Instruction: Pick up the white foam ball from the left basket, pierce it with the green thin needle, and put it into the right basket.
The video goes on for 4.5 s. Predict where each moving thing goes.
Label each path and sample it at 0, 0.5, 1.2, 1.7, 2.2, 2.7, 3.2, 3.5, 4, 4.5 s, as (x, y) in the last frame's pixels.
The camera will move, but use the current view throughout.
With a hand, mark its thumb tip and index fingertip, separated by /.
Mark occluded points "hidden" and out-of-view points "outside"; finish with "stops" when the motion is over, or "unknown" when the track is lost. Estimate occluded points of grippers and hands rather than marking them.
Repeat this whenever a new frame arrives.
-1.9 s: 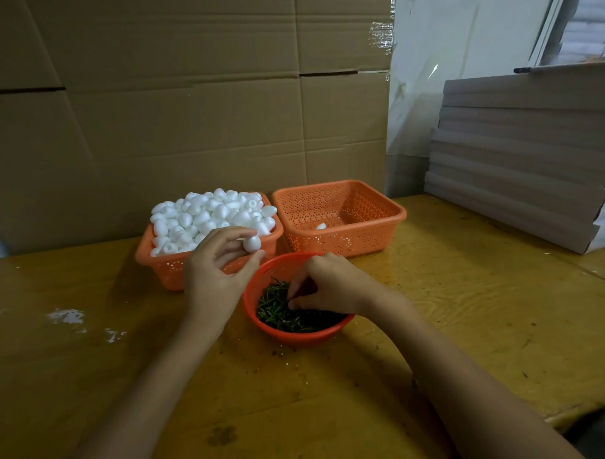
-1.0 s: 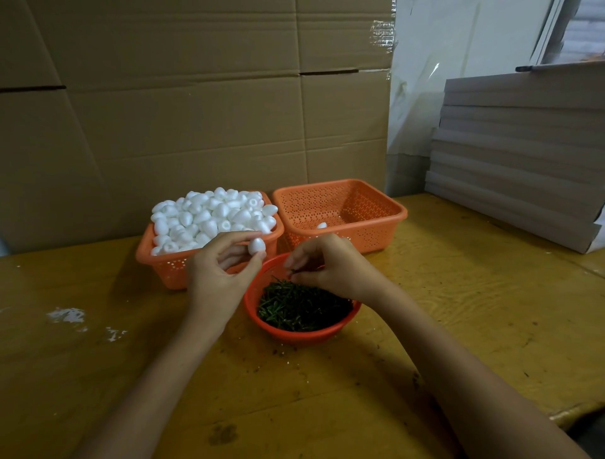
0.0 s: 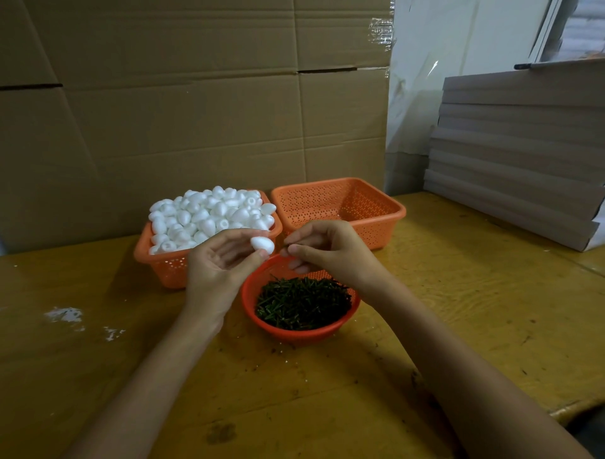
left hand: (267, 254)/(261, 235) (265, 251)/(256, 232) (267, 250)/(260, 226) (268, 252)/(262, 226) (269, 249)/(265, 225) (269, 251)/(264, 226) (270, 248)/(268, 226) (268, 247)/(262, 221) (263, 247)/(263, 230) (269, 242)/(267, 229)
right hand: (292, 250)/(288, 245) (287, 253)/(292, 247) (282, 261)/(281, 255) (280, 259)/(281, 255) (278, 263)/(281, 259) (279, 258)/(282, 258) (278, 262)/(281, 262) (278, 262)/(277, 263) (279, 260)/(276, 263) (275, 263)/(273, 265)

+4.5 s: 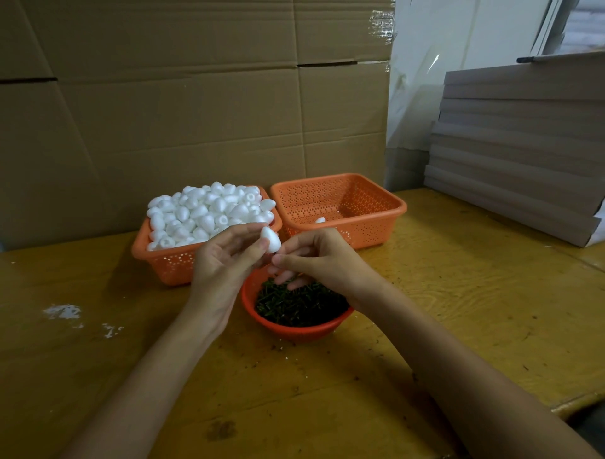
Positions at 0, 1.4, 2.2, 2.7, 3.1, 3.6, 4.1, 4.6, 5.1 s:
white foam ball: (270, 239) (271, 239) (269, 237) (270, 238) (272, 239) (269, 237) (271, 237) (345, 198) hidden
thin green needle: (274, 255) (274, 255) (273, 252) (274, 253) (274, 254) (273, 251) (275, 250) (350, 210) hidden
left hand: (269, 238)/(266, 225) (260, 235)/(266, 225) (257, 237)/(267, 219) (263, 240)/(265, 217) (270, 241)/(266, 220) (265, 239)/(263, 221) (269, 241)/(263, 218) (215, 242)/(208, 218) (225, 258)/(205, 243)
right hand: (275, 260)/(272, 262) (276, 262)/(271, 263) (276, 259)/(268, 260) (276, 260)/(268, 261) (277, 258)/(268, 260) (279, 257)/(271, 261) (280, 255)/(273, 260) (353, 211)/(350, 209) (356, 210)/(356, 209)

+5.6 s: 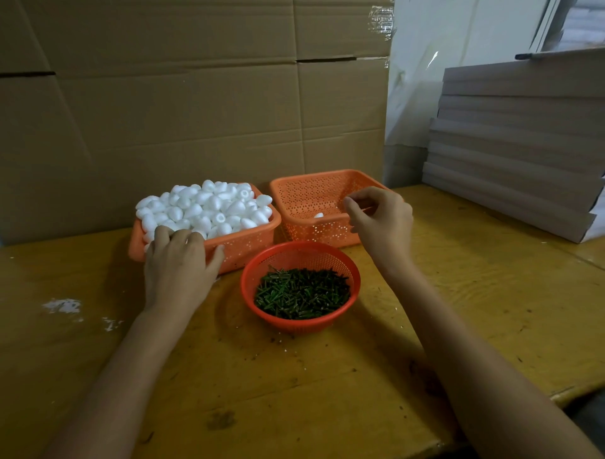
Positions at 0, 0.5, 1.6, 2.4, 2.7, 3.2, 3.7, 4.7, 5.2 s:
white foam ball: hidden hidden (264, 247) (276, 239) (268, 236) stops
left hand: (219, 248)/(196, 256) (217, 249)/(197, 242) (264, 255)/(264, 238) (277, 248)/(271, 222) (270, 245)/(265, 221) (271, 246)/(266, 224) stops
right hand: (349, 196)/(349, 197) (346, 197)/(346, 200) (290, 238)/(287, 230) (288, 244)/(291, 240) (287, 271)/(292, 265) (286, 293)/(288, 286) stops

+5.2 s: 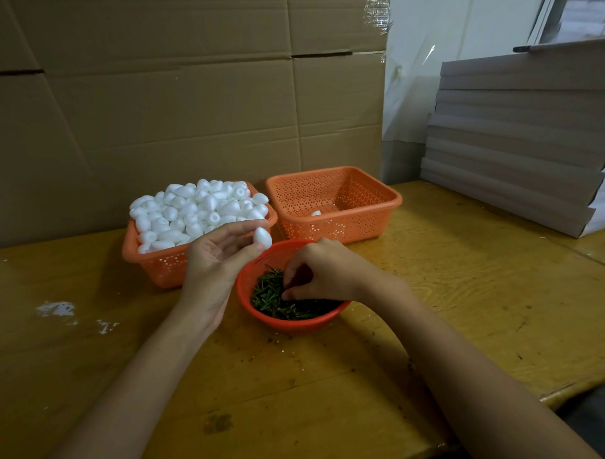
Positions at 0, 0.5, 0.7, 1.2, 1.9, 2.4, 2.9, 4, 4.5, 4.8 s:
right hand: (284, 293)/(285, 286) (283, 293)/(284, 286) (283, 292)/(285, 286) (283, 293)/(284, 286) (283, 293)/(284, 284) (283, 293)/(284, 285) (284, 292)/(284, 285) (290, 287)/(279, 280) (297, 277)/(281, 268) (305, 272)/(285, 267)

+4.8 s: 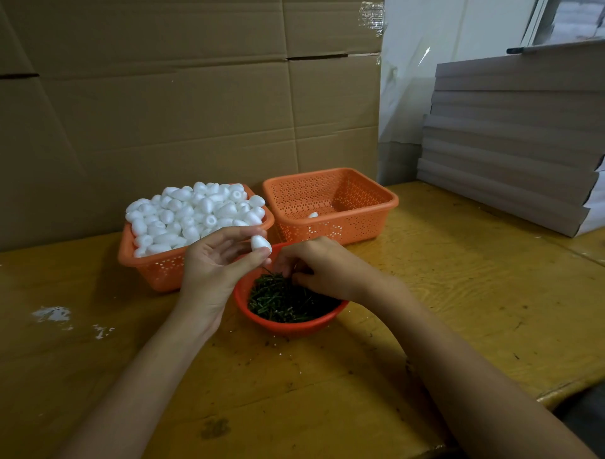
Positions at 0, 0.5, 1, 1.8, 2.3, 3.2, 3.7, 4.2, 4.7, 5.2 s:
left hand: (269, 251)/(263, 230) (268, 250)/(263, 229) (264, 247)/(266, 230) (266, 249)/(265, 226) (259, 244)/(263, 227) (253, 240)/(256, 227) (270, 252)/(255, 227) (276, 257)/(254, 229) (262, 244)/(264, 233) (263, 244)/(264, 226)
right hand: (302, 275)/(282, 269) (296, 269)/(285, 267) (291, 269)/(287, 266) (298, 276)/(284, 276) stops

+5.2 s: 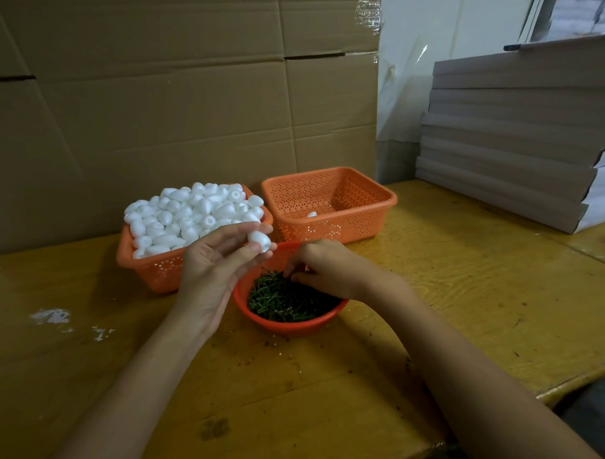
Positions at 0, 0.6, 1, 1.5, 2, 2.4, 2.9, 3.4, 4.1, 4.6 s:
thin green needle: hidden (285, 269) (282, 255) (276, 221) (270, 235) stops
left hand: (261, 244)/(262, 226) (257, 242)/(260, 221) (254, 239)/(257, 221) (247, 235)/(247, 222) (250, 239)/(245, 226) (257, 243)/(253, 230) (253, 241)/(251, 227) (250, 242)/(250, 226) (249, 241)/(249, 226) (250, 242)/(249, 220)
right hand: (295, 274)/(287, 272) (286, 264)/(286, 265) (291, 253)/(283, 250) (284, 226)/(285, 219) (278, 241)/(282, 233) (277, 239)/(279, 232) (279, 237)/(276, 231) (277, 238)/(275, 233) stops

